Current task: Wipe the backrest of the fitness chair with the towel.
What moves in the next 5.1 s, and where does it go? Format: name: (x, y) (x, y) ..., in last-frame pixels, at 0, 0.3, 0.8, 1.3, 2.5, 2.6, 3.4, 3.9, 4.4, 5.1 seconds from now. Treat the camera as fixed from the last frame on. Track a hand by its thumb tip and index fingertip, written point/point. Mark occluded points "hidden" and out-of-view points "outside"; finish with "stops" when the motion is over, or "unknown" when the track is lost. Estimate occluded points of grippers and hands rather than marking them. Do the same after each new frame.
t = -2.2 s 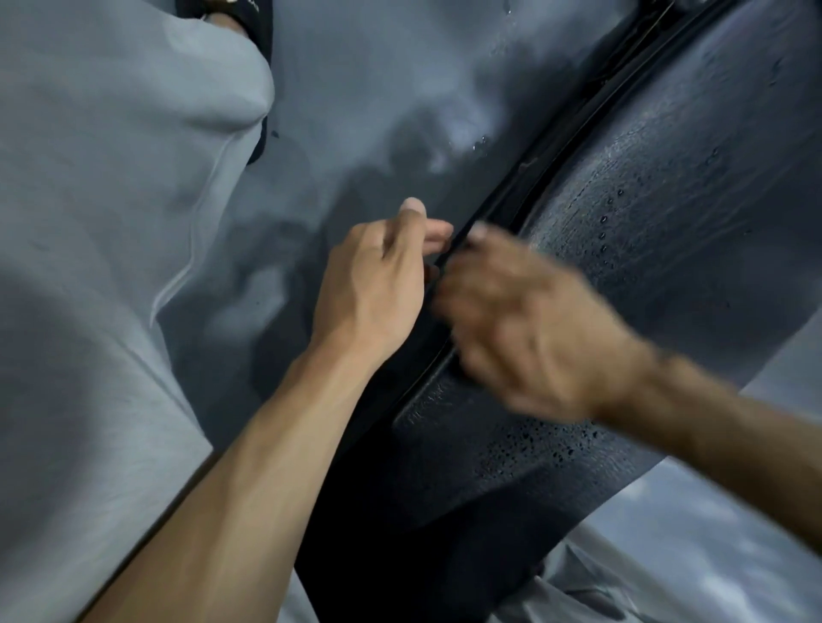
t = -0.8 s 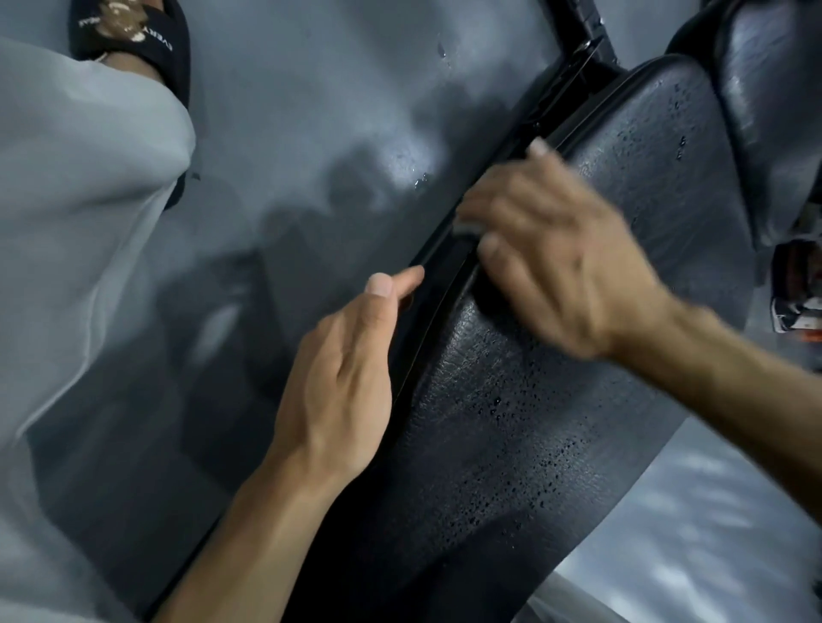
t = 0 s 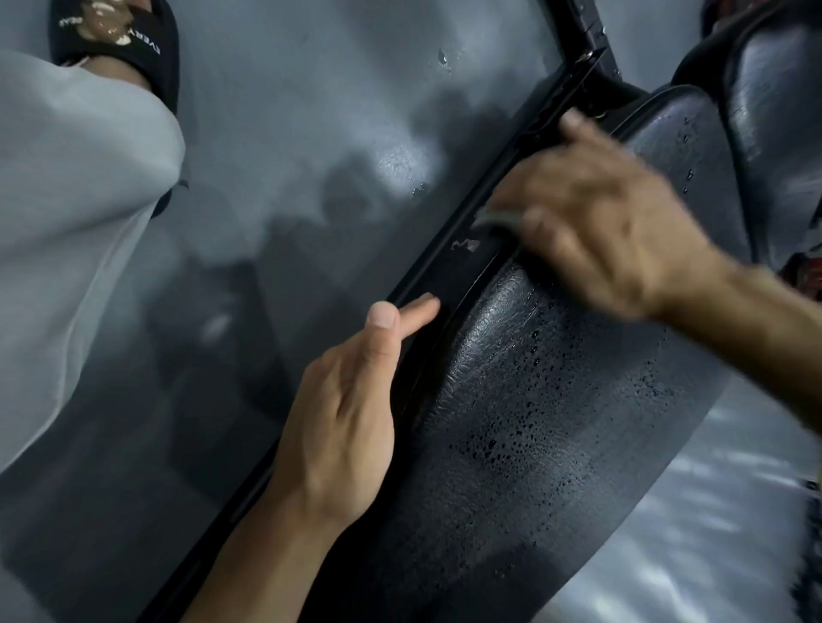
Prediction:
small gray towel: (498, 220) (452, 297) (449, 315) (453, 298) (504, 216) (450, 282) outside outside outside outside
left hand: (374, 314)/(436, 305) (382, 309)/(445, 303) (385, 311)/(446, 307) (387, 315)/(447, 306) (390, 340)/(441, 326) (396, 342)/(453, 344) outside outside outside outside
right hand: (522, 222)/(501, 220) (477, 306)/(454, 280) (464, 323)/(446, 286) (476, 304)/(452, 274) (526, 200)/(524, 216) (465, 278)/(470, 288) outside/(617, 605) outside outside outside

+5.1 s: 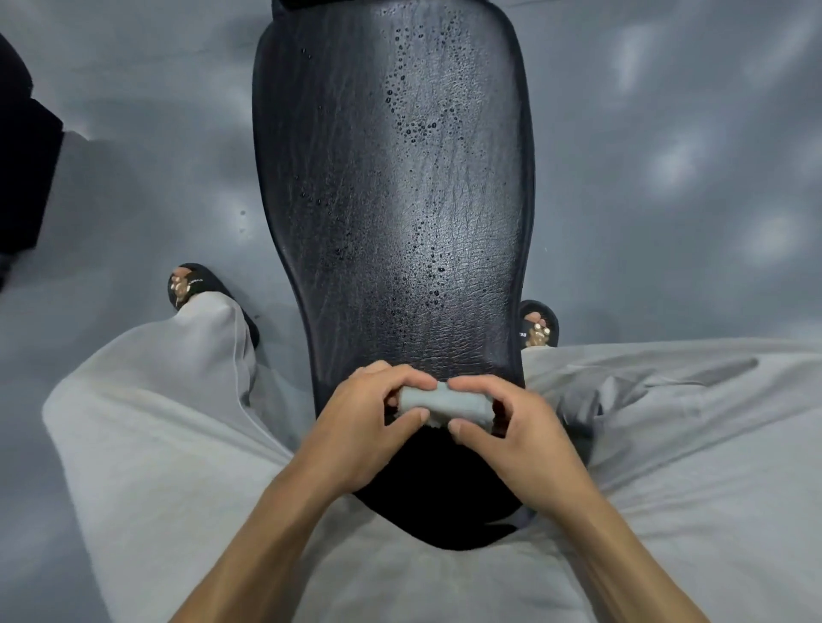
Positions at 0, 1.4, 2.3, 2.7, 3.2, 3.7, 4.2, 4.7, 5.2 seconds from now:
small gray towel: (444, 405) (396, 346) (379, 330) (355, 310) (360, 291) (353, 274) (318, 259) (306, 280) (311, 291)
left hand: (425, 412)/(437, 387) (298, 321)/(299, 316) (296, 316)/(300, 310) (296, 316)/(301, 307) (297, 313)/(300, 307) (296, 312)/(301, 306) (283, 310)/(287, 295) stops
right hand: (453, 426)/(448, 383) (391, 362)/(385, 351) (360, 348)/(369, 341) (350, 313)/(357, 306) (357, 295)/(364, 285) (348, 275)/(360, 270) (315, 263)/(323, 254) (304, 285)/(313, 274) (309, 299)/(316, 288)

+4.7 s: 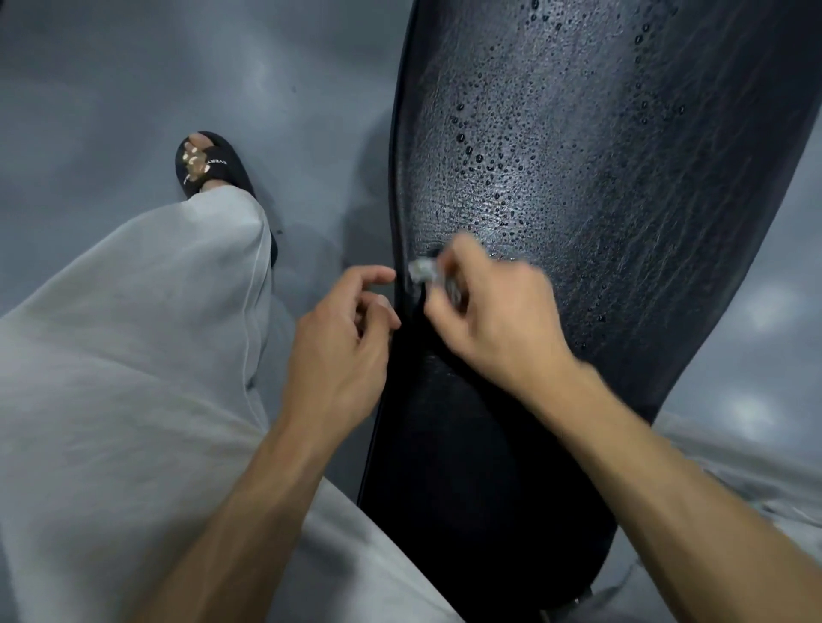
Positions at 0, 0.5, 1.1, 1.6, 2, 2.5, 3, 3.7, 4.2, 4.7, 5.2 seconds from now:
small gray towel: (432, 275) (432, 294) (446, 232) (482, 355) (603, 435) (586, 427) (599, 366) (596, 358) (612, 312) (624, 280) (760, 442)
left hand: (381, 299)/(399, 274) (375, 294)/(398, 275) (376, 289)/(400, 276) (407, 335)/(400, 286) (424, 384)/(408, 322) (457, 376)/(461, 351) (482, 389)/(485, 395) (480, 385)/(480, 390) (566, 313)/(559, 309) (604, 249)/(614, 244) (615, 271)/(628, 269)
right hand: (428, 282)/(442, 269) (428, 304)/(440, 290) (441, 240)/(454, 227) (451, 371)/(462, 360) (587, 434)/(603, 436) (559, 448)/(576, 444) (575, 378)/(579, 376) (571, 364)/(575, 369) (582, 321)/(588, 320) (596, 291)/(602, 290) (735, 447)/(766, 458)

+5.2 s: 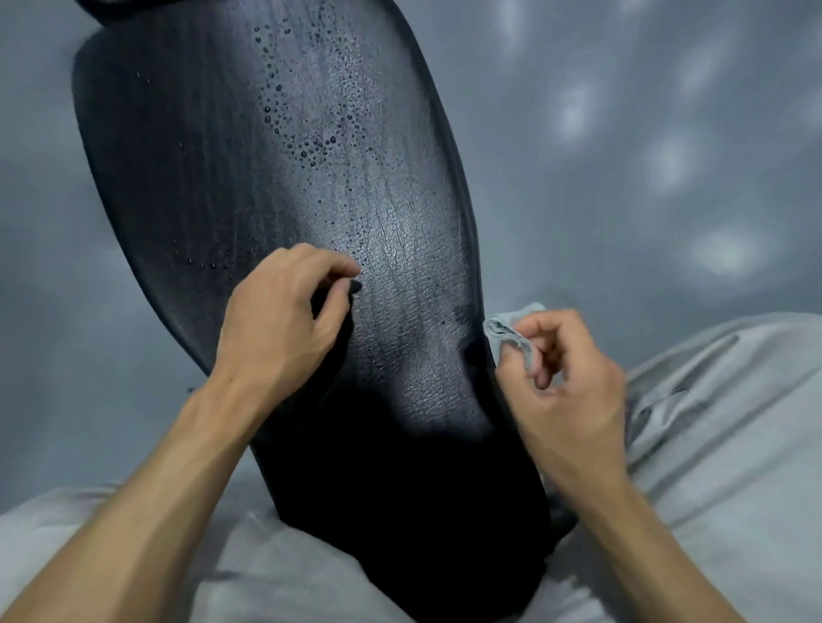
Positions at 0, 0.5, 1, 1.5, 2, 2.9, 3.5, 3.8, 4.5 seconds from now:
small gray towel: (511, 334) (441, 265) (428, 225) (439, 235) (436, 254) (474, 361) (488, 319) (461, 201) (438, 133)
left hand: (341, 282)/(352, 273) (349, 277)/(358, 272) (364, 269)/(374, 261) (380, 263)/(390, 255) (385, 275)/(395, 265) (424, 303)/(433, 282) (443, 222)/(442, 172) (439, 221)/(434, 175) (437, 227)/(430, 183)
right hand: (505, 348)/(516, 344) (426, 266)/(427, 272) (414, 227)/(416, 230) (427, 242)/(430, 247) (425, 255)/(435, 251) (477, 366)/(499, 332) (509, 314)/(486, 304) (473, 204)/(477, 196) (448, 130)/(444, 129)

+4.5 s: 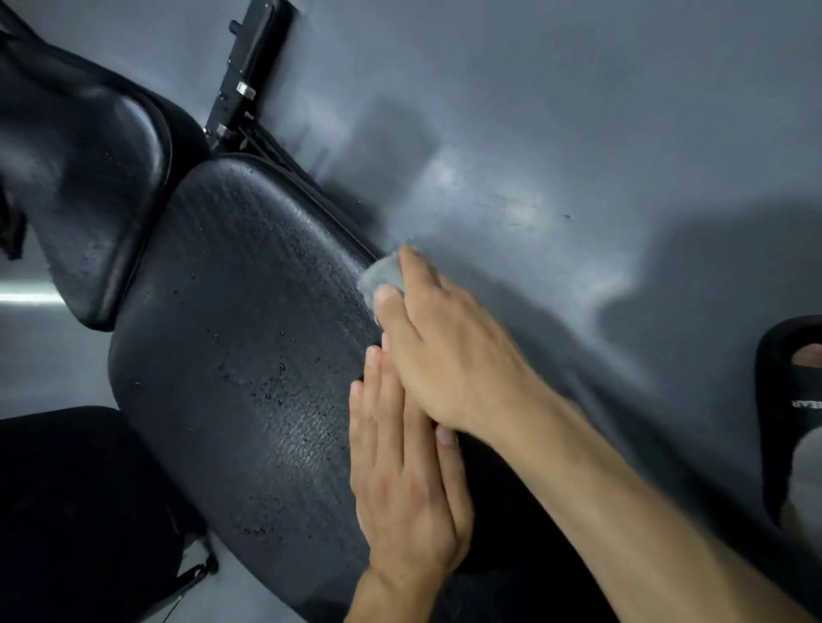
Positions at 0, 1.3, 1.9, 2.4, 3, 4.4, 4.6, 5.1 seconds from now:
small gray towel: (381, 277) (268, 186) (199, 166) (366, 279) (416, 400) (330, 521) (355, 480) (389, 442)
left hand: (435, 419)/(401, 357) (429, 418)/(405, 349) (441, 418)/(408, 349) (435, 421)/(400, 350) (255, 528)/(247, 464) (222, 566)/(209, 506) (220, 567)/(206, 508) (221, 580)/(205, 526)
right hand: (383, 283)/(392, 250) (268, 188)/(267, 184) (203, 171)/(213, 171) (387, 302)/(346, 241) (430, 459)/(410, 355) (344, 576)/(319, 491) (376, 530)/(351, 440) (435, 484)/(376, 429)

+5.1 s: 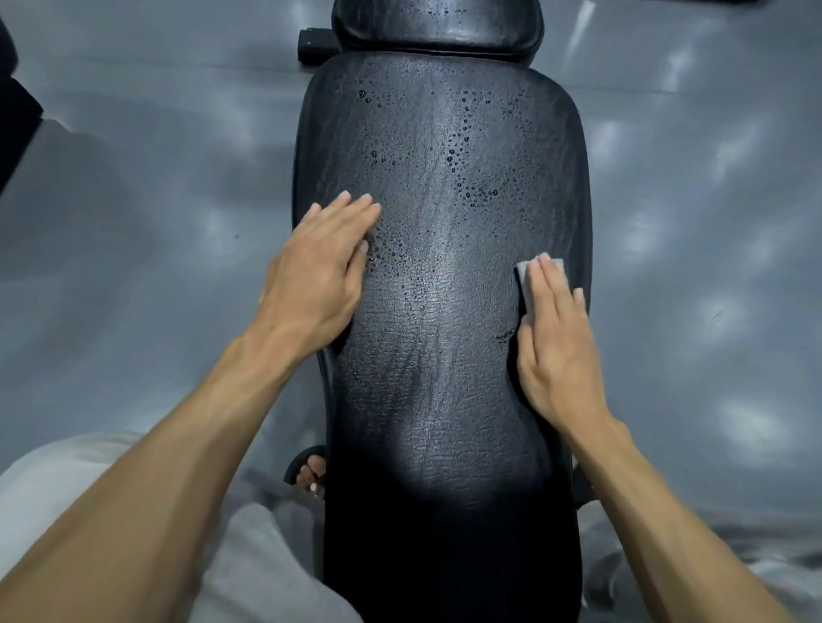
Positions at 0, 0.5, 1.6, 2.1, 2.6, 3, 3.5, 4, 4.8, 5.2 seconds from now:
small gray towel: (537, 280) (541, 301) (355, 349) (329, 314) (374, 318) (416, 259) (432, 263) (402, 269) (374, 291) (354, 283)
left hand: (358, 243)/(371, 207) (351, 241)/(364, 206) (336, 232)/(348, 199) (320, 216)/(333, 184) (318, 211)/(333, 179) (326, 210)/(340, 179) (331, 208)/(347, 175) (324, 207)/(338, 175) (248, 184)/(261, 165) (239, 173)/(252, 154)
right hand: (531, 322)/(535, 268) (505, 346)/(540, 299) (333, 427)/(347, 356) (325, 385)/(326, 324) (379, 384)/(381, 316) (406, 321)/(416, 259) (397, 327)/(426, 267) (374, 332)/(398, 271) (349, 359)/(369, 295) (332, 354)/(351, 289)

